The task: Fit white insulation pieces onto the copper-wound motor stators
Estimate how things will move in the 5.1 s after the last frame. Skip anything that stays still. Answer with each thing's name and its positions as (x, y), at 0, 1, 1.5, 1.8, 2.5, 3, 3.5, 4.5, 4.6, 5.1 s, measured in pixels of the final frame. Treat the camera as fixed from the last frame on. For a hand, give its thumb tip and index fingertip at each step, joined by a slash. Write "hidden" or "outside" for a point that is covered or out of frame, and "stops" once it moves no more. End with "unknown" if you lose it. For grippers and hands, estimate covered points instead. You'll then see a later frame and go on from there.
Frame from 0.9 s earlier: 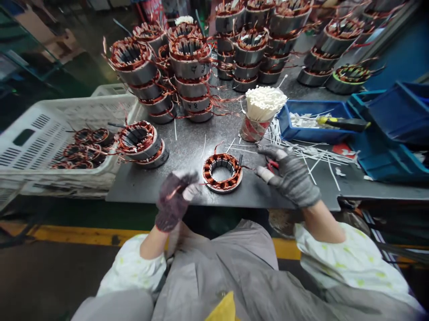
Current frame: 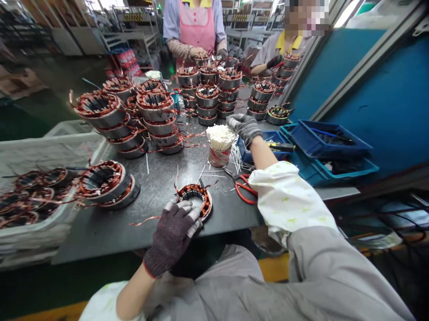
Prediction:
copper-wound motor stator: (194, 202) (195, 204) (196, 203) (195, 203) (194, 204) (193, 205) (193, 204) (197, 211) (195, 212) (192, 206)
thin white insulation sleeve: hidden (215, 222) (206, 215) (211, 224) (207, 215) (207, 216) (207, 217) (223, 189) (217, 180) (215, 179)
left hand: (197, 221)/(202, 211) (199, 220)/(203, 207) (197, 215)/(194, 196) (195, 213)/(194, 198) (200, 215)/(204, 206) (203, 223)/(209, 209) (204, 221)/(207, 210) (199, 228)/(203, 224) (204, 233)/(206, 227) (197, 222)/(201, 217)
right hand: (229, 113)/(231, 116) (236, 246)/(227, 250) (222, 237)/(213, 242) (226, 245)/(218, 250) (208, 217)/(211, 215) (207, 218)/(204, 215) (216, 216)/(216, 215) (207, 213)/(203, 217) (205, 210)/(203, 215) (225, 142)/(229, 143)

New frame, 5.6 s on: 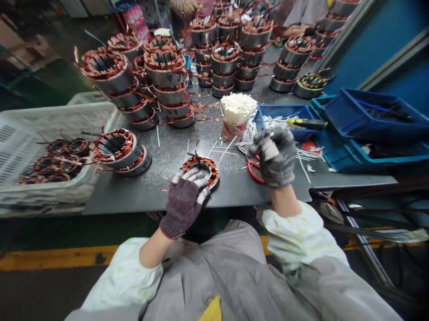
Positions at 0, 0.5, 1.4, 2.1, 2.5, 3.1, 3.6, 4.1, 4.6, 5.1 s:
thin white insulation sleeve: (227, 150) (226, 150) (228, 150) (228, 150) (227, 150) (211, 132) (201, 126) (201, 130) stops
thin white insulation sleeve: hidden (229, 190) (214, 189) (216, 173) (233, 190) (232, 160) (229, 147) stops
thin white insulation sleeve: hidden hidden hidden hidden hidden hidden hidden (216, 195) (210, 187) (212, 181)
left hand: (204, 190)/(207, 181) (204, 190)/(206, 184) (208, 187)/(211, 180) (210, 188)/(210, 183) (191, 194)/(196, 182) (199, 194)/(207, 187) (204, 188)/(206, 179) (202, 187)/(206, 179) (203, 181)/(201, 171) (207, 185)/(209, 178)
right hand: (260, 137)/(264, 141) (247, 227)/(245, 226) (215, 190)/(216, 190) (231, 162)/(227, 170) (208, 187)/(201, 182) (243, 129)/(243, 130) (262, 129)/(258, 130) (233, 218)/(227, 221) (215, 186)/(213, 187) (215, 184)/(217, 187)

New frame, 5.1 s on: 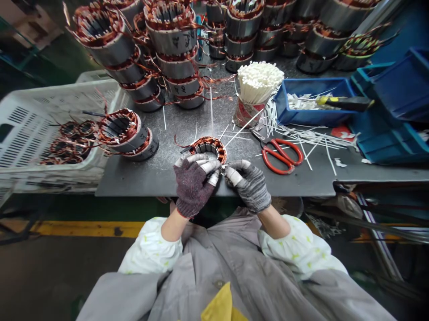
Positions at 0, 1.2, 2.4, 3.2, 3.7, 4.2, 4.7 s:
red-handled scissors: (276, 152) (276, 152) (295, 151) (252, 173) (245, 164) (254, 162) (250, 180)
thin white insulation sleeve: (211, 109) (212, 111) (214, 154) (205, 158) (205, 159) (205, 154) (204, 149)
thin white insulation sleeve: (244, 128) (244, 128) (237, 120) (224, 128) (226, 119) hidden hidden
thin white insulation sleeve: (223, 168) (219, 172) (256, 151) hidden hidden hidden hidden
left hand: (217, 172)/(219, 165) (215, 173)/(216, 165) (209, 171)/(210, 168) (207, 173)/(207, 172) (208, 176)/(208, 174) (207, 177)/(209, 173) (192, 173)/(198, 164)
right hand: (227, 172)/(229, 174) (225, 171)/(223, 175) (283, 163)/(288, 155) (241, 180)/(252, 171) (234, 168)/(248, 157) (242, 166)/(255, 160) (244, 185)/(255, 176)

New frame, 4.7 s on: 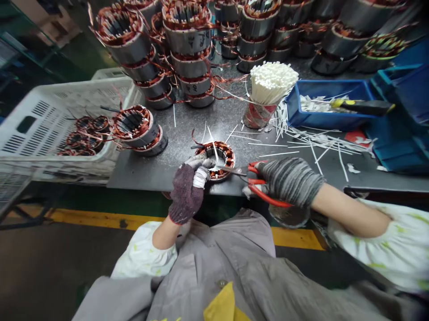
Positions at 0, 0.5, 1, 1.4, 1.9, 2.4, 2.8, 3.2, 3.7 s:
copper-wound motor stator: (216, 160) (210, 165) (108, 111) (107, 100) (99, 82) stops
copper-wound motor stator: (187, 25) (187, 25) (187, 25) (187, 25) (187, 25) (185, 28) (200, 41) (208, 98) (225, 160)
red-handled scissors: (256, 180) (299, 147) stops
left hand: (200, 170)/(206, 162) (224, 182)/(217, 173) (144, 130)/(127, 123) (133, 122)/(119, 111) (216, 121)/(220, 108) (208, 28)/(193, 33) (212, 58)/(199, 55) (218, 116)/(207, 109) (225, 179)/(231, 166)
right hand: (250, 185)/(261, 177) (239, 178)/(236, 162) (239, 174)/(237, 160) (239, 173)/(236, 161) (240, 173)/(234, 161) (240, 172)/(233, 161) (240, 171)/(232, 161) (240, 168)/(234, 158) (257, 152)/(257, 152)

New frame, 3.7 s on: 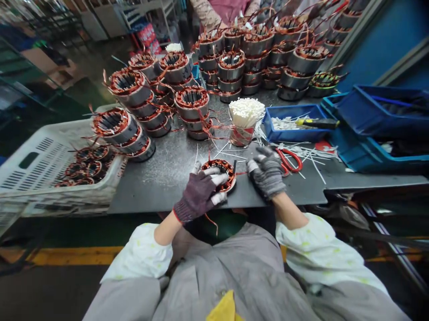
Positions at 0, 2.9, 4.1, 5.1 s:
thin white insulation sleeve: hidden hidden (224, 183) (231, 190)
left hand: (220, 194)/(224, 181) (218, 188)/(220, 180) (218, 181)/(215, 169) (225, 184)/(227, 180)

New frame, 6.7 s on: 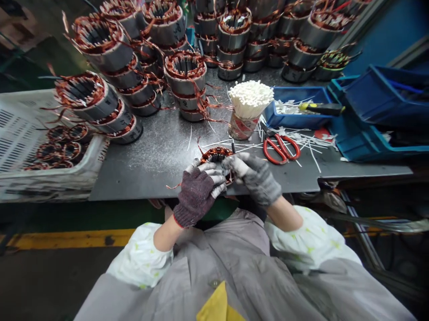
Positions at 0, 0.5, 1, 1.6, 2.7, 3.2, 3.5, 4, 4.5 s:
copper-wound motor stator: (217, 166) (215, 167) (212, 167) (209, 163) (209, 161) (208, 161) (209, 162) (207, 164) (205, 164)
thin white insulation sleeve: (230, 169) (240, 148) (229, 140) (233, 132) (236, 131) (236, 132) (236, 132) (235, 133) (219, 123)
thin white insulation sleeve: hidden hidden hidden hidden (223, 174) (224, 169) (239, 186) (240, 175) (244, 149)
left hand: (222, 186)/(224, 181) (217, 183)/(216, 181) (215, 183)/(220, 179) (214, 179)/(219, 171) (218, 176)/(221, 170) (219, 177)/(220, 171) (221, 177)/(219, 168) (199, 183)/(206, 169) (198, 179)/(206, 178)
right hand: (235, 163)/(230, 168) (226, 173)/(222, 174) (240, 141)/(237, 139) unknown

